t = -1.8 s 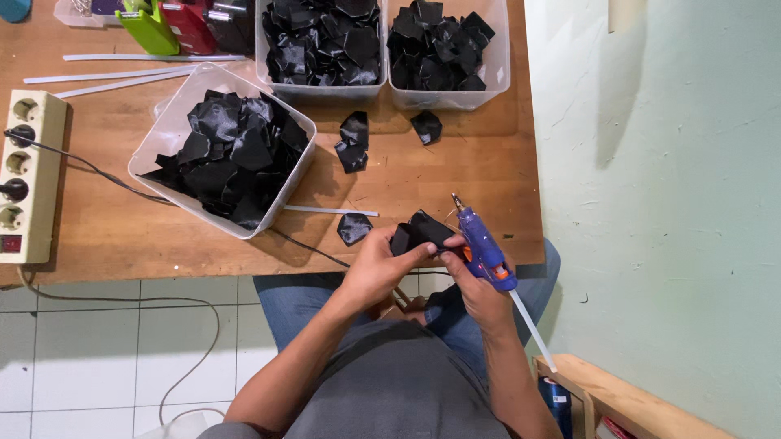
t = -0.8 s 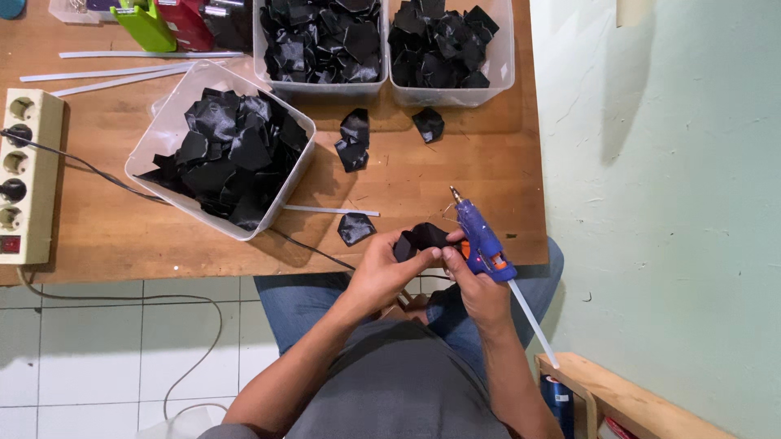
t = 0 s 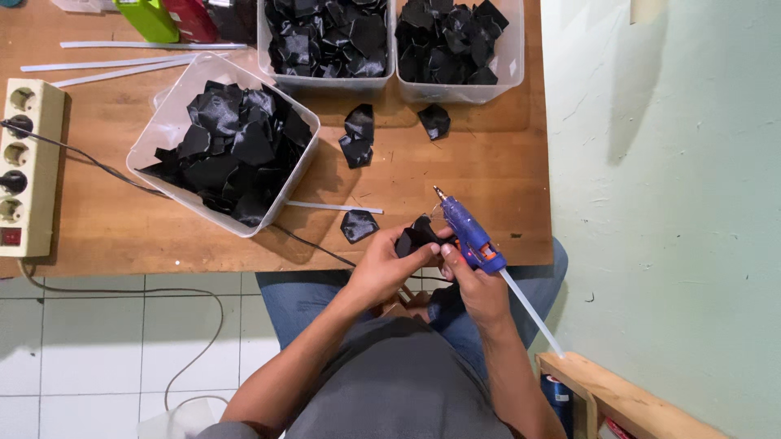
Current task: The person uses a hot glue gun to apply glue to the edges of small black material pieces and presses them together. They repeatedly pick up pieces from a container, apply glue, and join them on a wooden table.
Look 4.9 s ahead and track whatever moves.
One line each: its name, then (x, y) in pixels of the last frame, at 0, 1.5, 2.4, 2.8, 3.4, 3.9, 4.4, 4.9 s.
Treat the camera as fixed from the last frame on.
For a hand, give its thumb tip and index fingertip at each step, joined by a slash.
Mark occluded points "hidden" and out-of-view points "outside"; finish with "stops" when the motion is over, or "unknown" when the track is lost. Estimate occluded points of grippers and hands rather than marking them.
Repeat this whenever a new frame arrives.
blue hot glue gun: (470, 234) (505, 238) (499, 241) (490, 241) (491, 250) (485, 257) (470, 259) (472, 258)
black satin petal: (425, 233) (451, 229) (448, 233) (442, 241) (422, 223) (416, 225) (420, 235) (419, 233)
flat black fabric pieces: (404, 243) (386, 240) (408, 245) (401, 241) (383, 235) (380, 236) (388, 246) (383, 243)
left hand: (459, 246)/(447, 253) (412, 230)/(405, 263) (441, 249)/(433, 243) (428, 238)/(422, 241) (408, 230)/(408, 226) (404, 232)/(404, 227) (413, 239)/(417, 237) (405, 237)/(408, 235)
right hand: (443, 247)/(439, 235) (461, 243)/(472, 224) (454, 246)/(467, 228) (451, 248)/(459, 240) (473, 254)/(458, 251) (475, 263)/(453, 261) (457, 266)/(440, 268) (463, 266)/(444, 267)

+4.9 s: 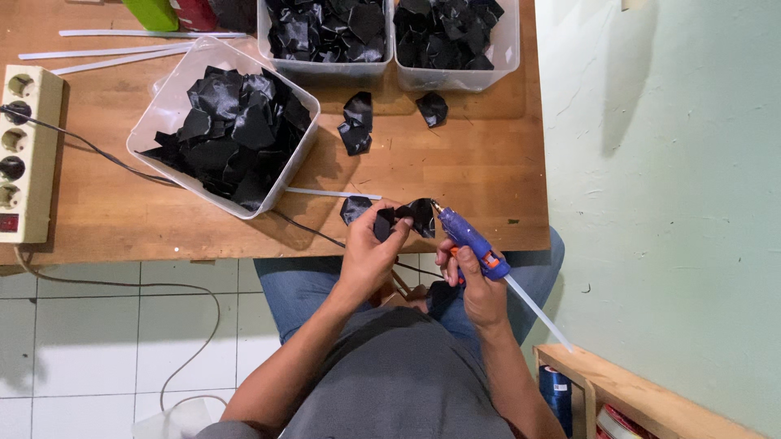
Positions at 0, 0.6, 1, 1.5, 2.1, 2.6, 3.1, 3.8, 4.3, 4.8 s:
blue hot glue gun: (471, 240) (466, 240) (465, 232) (477, 221) (485, 213) (486, 214) (482, 215) (467, 214) (468, 216) (473, 219)
black satin petal: (419, 216) (418, 216) (420, 205) (425, 194) (434, 212) stops
flat black fabric pieces: (383, 226) (384, 226) (389, 214) (394, 204) (401, 219) (406, 223) stops
left hand: (404, 220)/(407, 217) (405, 222)/(407, 221) (414, 210)/(418, 209) (420, 200)/(420, 202) (431, 218)/(426, 220) (433, 221)/(428, 225) (426, 218)/(422, 222) (427, 219)/(423, 223) (427, 221)/(424, 225) (433, 222)/(430, 228)
right hand: (462, 247)/(444, 249) (458, 245)/(438, 250) (457, 237)/(439, 241) (463, 226)/(448, 227) (452, 222)/(454, 210) (452, 220)/(457, 213) (452, 223)/(455, 221) (440, 223)/(441, 222) (444, 225)/(444, 224) (447, 228)/(446, 229)

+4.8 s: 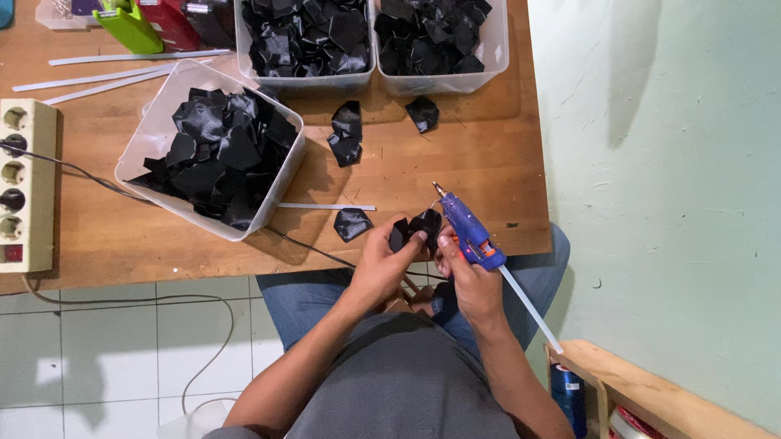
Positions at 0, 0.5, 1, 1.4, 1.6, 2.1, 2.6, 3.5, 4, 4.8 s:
blue hot glue gun: (467, 228) (471, 229) (477, 230) stops
black satin petal: (426, 226) (430, 232) (433, 238) (434, 235) (433, 236) (431, 240) (433, 242) stops
flat black fabric pieces: (399, 235) (400, 243) (400, 243) (399, 243) (398, 243) (399, 246) (401, 248) stops
left hand: (426, 234)/(423, 240) (420, 238)/(419, 243) (423, 241)/(418, 247) (426, 241)/(418, 248) (424, 240)/(416, 247) (424, 243)/(422, 250) (426, 246)/(426, 249) (425, 249)/(423, 256) stops
right hand: (441, 239)/(440, 240) (439, 242)/(445, 238) (444, 238)/(446, 232) (444, 238)/(447, 241) (443, 239)/(446, 243) (440, 240)/(442, 244) (440, 242)/(443, 249) (448, 239)/(454, 232) (444, 243)/(452, 243) (446, 245)/(452, 253)

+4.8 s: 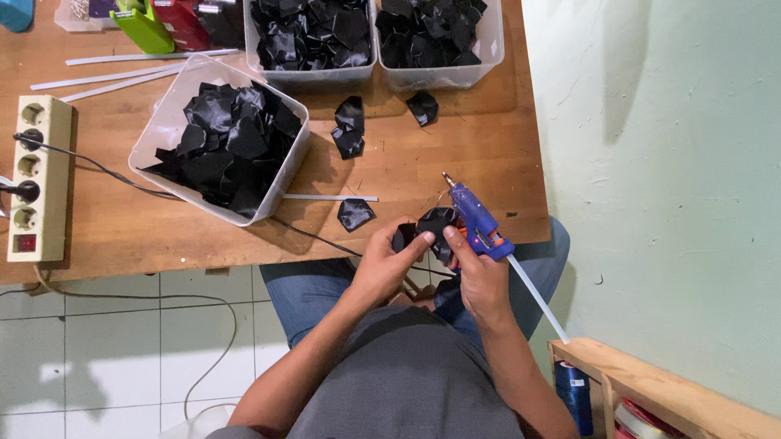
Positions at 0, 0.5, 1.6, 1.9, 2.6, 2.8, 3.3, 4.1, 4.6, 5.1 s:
blue hot glue gun: (477, 218) (475, 225) (478, 222) (477, 222) (474, 222) (465, 222) (446, 226) (470, 220) (477, 220) (479, 222)
black satin petal: (437, 229) (437, 234) (439, 235) (439, 234) (437, 233) (431, 233) (419, 239) (432, 231) stops
flat black fabric pieces: (403, 238) (404, 244) (399, 246) (395, 239) (390, 237) (393, 238) (388, 237) (380, 232) (380, 236) (395, 242)
left hand: (430, 234)/(425, 245) (431, 240)/(426, 252) (428, 240)/(419, 263) (417, 230)/(421, 251) (415, 227)/(412, 251) (422, 233)/(412, 250) (411, 230)/(410, 242) (402, 216)/(406, 254) (405, 217)/(400, 260) (422, 239)/(418, 232)
right hand: (446, 232)/(452, 240) (440, 236)/(448, 247) (448, 236)/(453, 247) (447, 234)/(451, 249) (446, 233)/(448, 248) (438, 233)/(444, 245) (420, 243)/(429, 253) (443, 231)/(450, 232) (450, 229)/(458, 232) (450, 231)/(452, 233)

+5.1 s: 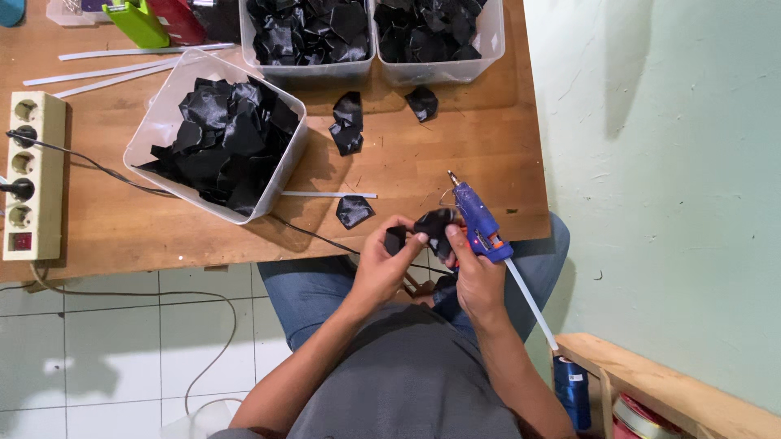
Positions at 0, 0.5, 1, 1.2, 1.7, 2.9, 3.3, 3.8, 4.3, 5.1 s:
blue hot glue gun: (480, 219) (461, 245) (459, 236) (477, 223) (467, 233) (479, 216) (484, 213) (480, 209) (480, 211) (480, 217)
black satin petal: (434, 229) (406, 205) (406, 210) (404, 205) (419, 211) hidden hidden hidden hidden hidden
flat black fabric pieces: (394, 240) (375, 227) (372, 228) (370, 223) (385, 229) (206, 157) (218, 161) (214, 176) (248, 185) (429, 227)
left hand: (422, 237)/(417, 230) (393, 213)/(398, 205) (390, 213)/(398, 205) (390, 214)/(396, 209) (412, 226)/(412, 222) (233, 152)/(180, 108) (241, 164)/(216, 140) (238, 173)/(240, 166) (276, 210)/(273, 148) (423, 232)/(429, 231)
right hand: (450, 229)/(452, 231) (445, 247)/(453, 255) (442, 237)/(456, 247) (453, 234)/(455, 228) (430, 236)/(437, 230) (446, 220)/(441, 218) (451, 219)/(447, 217) (450, 216)/(444, 214) (449, 220)/(443, 216) (446, 235)/(450, 243)

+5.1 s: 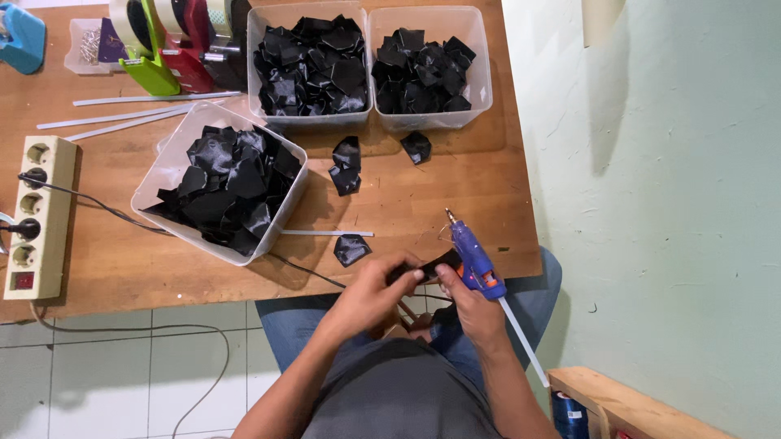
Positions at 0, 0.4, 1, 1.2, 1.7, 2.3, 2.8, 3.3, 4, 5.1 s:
blue hot glue gun: (475, 257) (478, 265) (475, 263) (474, 258) (471, 259) (469, 261) (457, 261) (460, 262) (458, 265) (463, 268)
flat black fabric pieces: (426, 267) (426, 274) (420, 267) (416, 267) (414, 268) (408, 261) (410, 264) (412, 269) (411, 276) (417, 281)
left hand: (420, 273)/(425, 272) (429, 277)/(428, 280) (422, 268)/(418, 262) (420, 272)/(423, 261) (421, 269)/(417, 271) (409, 258)/(413, 255) (421, 267)/(423, 269) (420, 274)/(421, 280) (420, 284)/(419, 302) (423, 287)/(424, 305)
right hand: (442, 274)/(446, 283) (437, 274)/(443, 265) (457, 274)/(442, 258) (440, 270)/(442, 260) (436, 268)/(439, 261) (455, 266)/(437, 262) (440, 268)/(427, 267) (439, 268)/(431, 269) (433, 269)/(428, 271) (438, 274)/(433, 276)

